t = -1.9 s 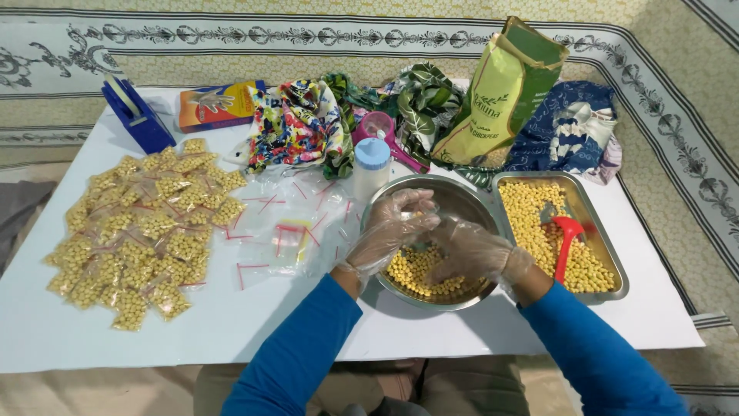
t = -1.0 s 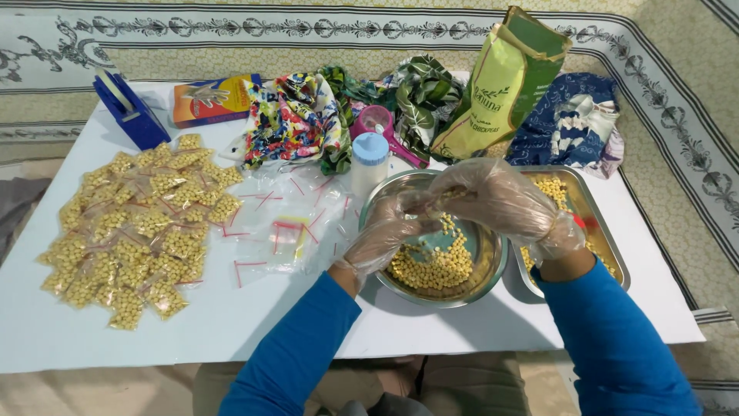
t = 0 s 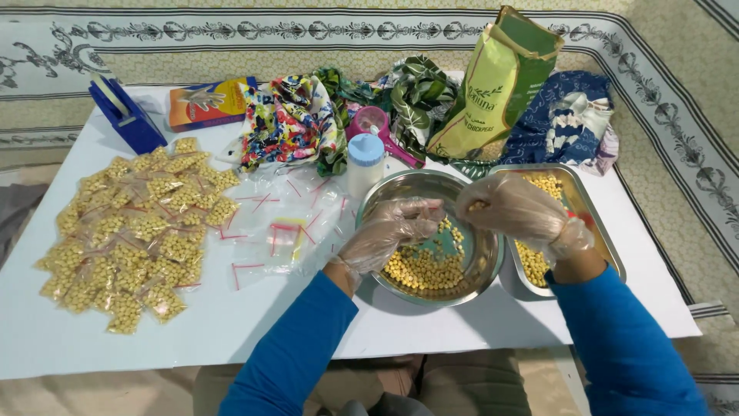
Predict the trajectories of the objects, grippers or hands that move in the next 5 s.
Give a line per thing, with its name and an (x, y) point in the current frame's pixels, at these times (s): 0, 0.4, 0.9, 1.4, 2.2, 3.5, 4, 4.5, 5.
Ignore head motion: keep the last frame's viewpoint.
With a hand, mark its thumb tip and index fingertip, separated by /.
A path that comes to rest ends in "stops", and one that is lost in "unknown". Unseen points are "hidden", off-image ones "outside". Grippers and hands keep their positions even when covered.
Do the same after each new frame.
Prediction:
small clear zip bag of chickpeas: (420, 226) (424, 223) (429, 222) (436, 222) (300, 284) hidden hidden hidden hidden
small clear zip bag with red seal: (249, 277) (249, 277) (249, 277) (249, 277) hidden hidden hidden (251, 258) (228, 268)
left hand: (438, 229)/(441, 206) (441, 230)/(442, 209) (441, 218)/(442, 196) (443, 211)/(442, 207) (289, 265)/(297, 265) (112, 259)/(82, 241) (133, 266)/(114, 246) (252, 273)/(224, 231) (199, 253)/(196, 277)
right hand: (469, 216)/(457, 219) (444, 207)/(431, 201) (430, 211)/(430, 204) (431, 211)/(430, 200) (310, 264)/(313, 259) (120, 214)/(120, 207) (183, 221)/(179, 199) (258, 259)/(266, 238) (241, 256)/(223, 220)

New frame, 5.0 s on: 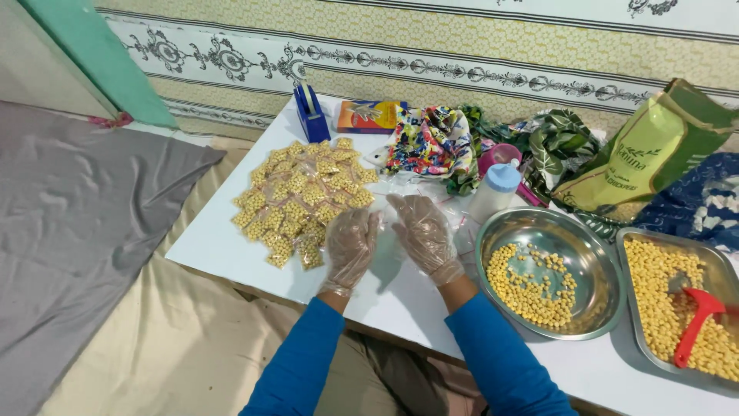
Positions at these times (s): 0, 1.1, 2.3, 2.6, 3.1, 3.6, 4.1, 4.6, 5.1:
small clear zip bag with red seal: (387, 231) (563, 233) (574, 229) (568, 231) (565, 233) (562, 233) (561, 233) (556, 238) (558, 231)
left hand: (376, 212)/(367, 229) (557, 215)/(556, 235) (587, 257)/(572, 202) (586, 259)/(567, 197) (582, 248)/(573, 206) (574, 247)/(567, 208) (576, 244)/(565, 210) (578, 240)/(565, 227) (552, 245)/(562, 212)
right hand: (397, 226)/(394, 195) (571, 235)/(570, 229) (573, 226)/(569, 228) (574, 225)/(569, 221) (571, 223)/(565, 211) (569, 223)/(561, 213) (568, 223)/(560, 219) (551, 241)/(558, 235) (562, 227)/(567, 218)

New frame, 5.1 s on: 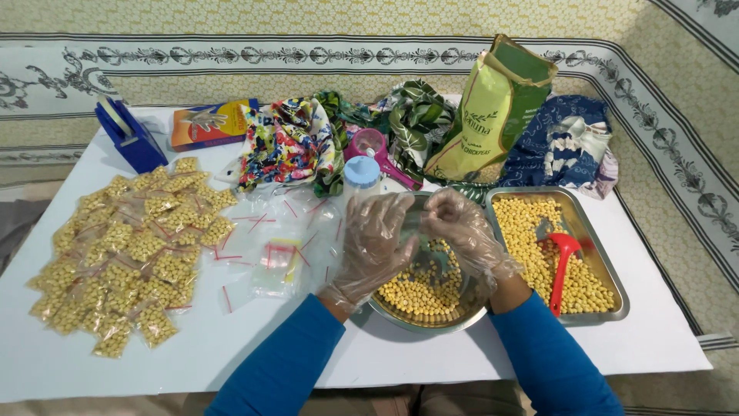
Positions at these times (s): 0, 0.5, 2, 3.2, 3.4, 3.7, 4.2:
small clear zip bag with red seal: (413, 222) (410, 224) (411, 231) (398, 228) (401, 233) (405, 240) (408, 241)
left hand: (414, 235)/(413, 199) (416, 252)/(413, 214) (425, 254)/(414, 225) (406, 230)/(408, 200) (427, 236)/(413, 201) (425, 245)/(417, 211) (426, 246)/(416, 213)
right hand: (418, 215)/(422, 203) (403, 232)/(418, 214) (414, 230)/(424, 215) (429, 291)/(404, 279) (455, 253)/(455, 240) (438, 304)/(427, 258) (444, 252)/(437, 247)

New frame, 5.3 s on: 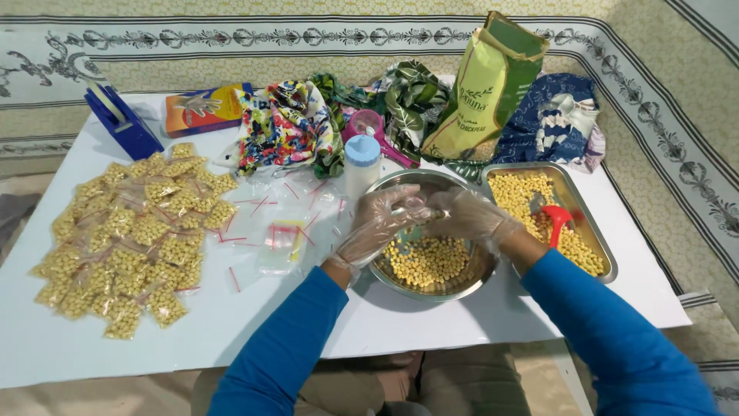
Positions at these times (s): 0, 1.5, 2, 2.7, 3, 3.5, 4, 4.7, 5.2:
left hand: (424, 203)/(418, 186) (439, 217)/(427, 185) (434, 216)/(422, 190) (439, 225)/(426, 195) (436, 224)/(424, 197) (420, 196)/(423, 192) (434, 220)/(432, 197) (436, 219)/(432, 199) (421, 197)/(432, 194)
right hand: (422, 234)/(423, 208) (433, 196)/(424, 186) (430, 259)/(429, 250) (427, 205)/(413, 196) (419, 198)/(412, 187) (396, 276)/(406, 236) (445, 240)/(434, 227) (421, 205)/(413, 193) (426, 201)/(408, 189)

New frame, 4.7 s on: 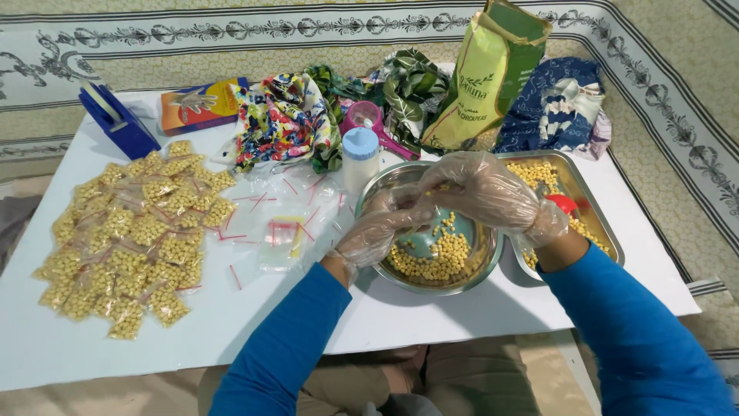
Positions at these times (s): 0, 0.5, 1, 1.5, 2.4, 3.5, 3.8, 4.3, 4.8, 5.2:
small clear zip bag with red seal: (416, 210) (414, 216) (423, 207) (422, 210) (403, 242) hidden hidden hidden hidden hidden
left hand: (440, 213)/(435, 192) (424, 191)/(435, 187) (440, 211)/(440, 191) (430, 198)/(430, 193) (406, 224)/(400, 221) (50, 306)/outside (66, 282)/(28, 275) (83, 261)/(79, 254) (220, 277)/(206, 255) (258, 282)/(234, 262)
right hand: (425, 198)/(416, 187) (429, 194)/(411, 182) (428, 186)/(411, 157) (424, 196)/(405, 163) (410, 231)/(395, 180) (156, 265)/(172, 262) (157, 213)/(168, 211) (108, 239)/(118, 234) (203, 218)/(197, 204) (237, 294)/(230, 263)

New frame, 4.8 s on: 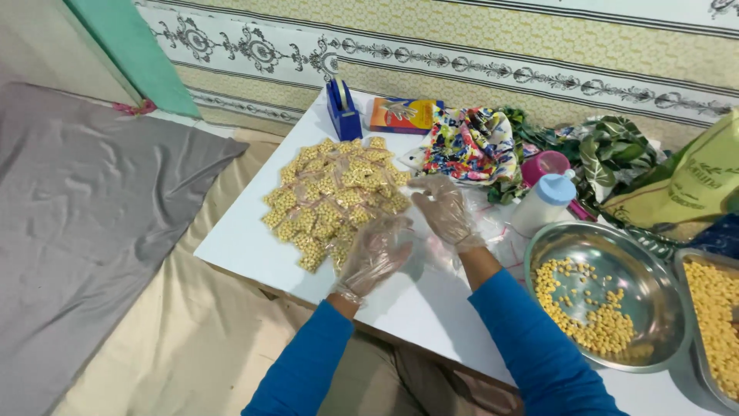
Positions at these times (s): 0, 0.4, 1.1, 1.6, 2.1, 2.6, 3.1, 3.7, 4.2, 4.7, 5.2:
small clear zip bag with red seal: (410, 252) (407, 251) (433, 249) (607, 260) (639, 253) (634, 247) (645, 249) (642, 255) (633, 255) (637, 255) (626, 253)
left hand: (409, 243)/(408, 222) (417, 262)/(403, 239) (424, 245)/(410, 224) (651, 261)/(632, 225) (679, 250)/(659, 235) (634, 238)/(630, 241) (663, 250)/(649, 222) (659, 267)/(651, 229) (657, 276)/(649, 238) (671, 280)/(662, 240) (653, 267)/(645, 233)
right hand: (412, 194)/(410, 181) (411, 263)/(410, 237) (443, 239)/(444, 239) (608, 251)/(596, 248) (630, 245)/(618, 250) (644, 235)/(641, 227) (656, 235)/(651, 234) (657, 240)/(652, 244) (652, 241)/(649, 240) (650, 239)/(649, 232) (638, 246)/(633, 229)

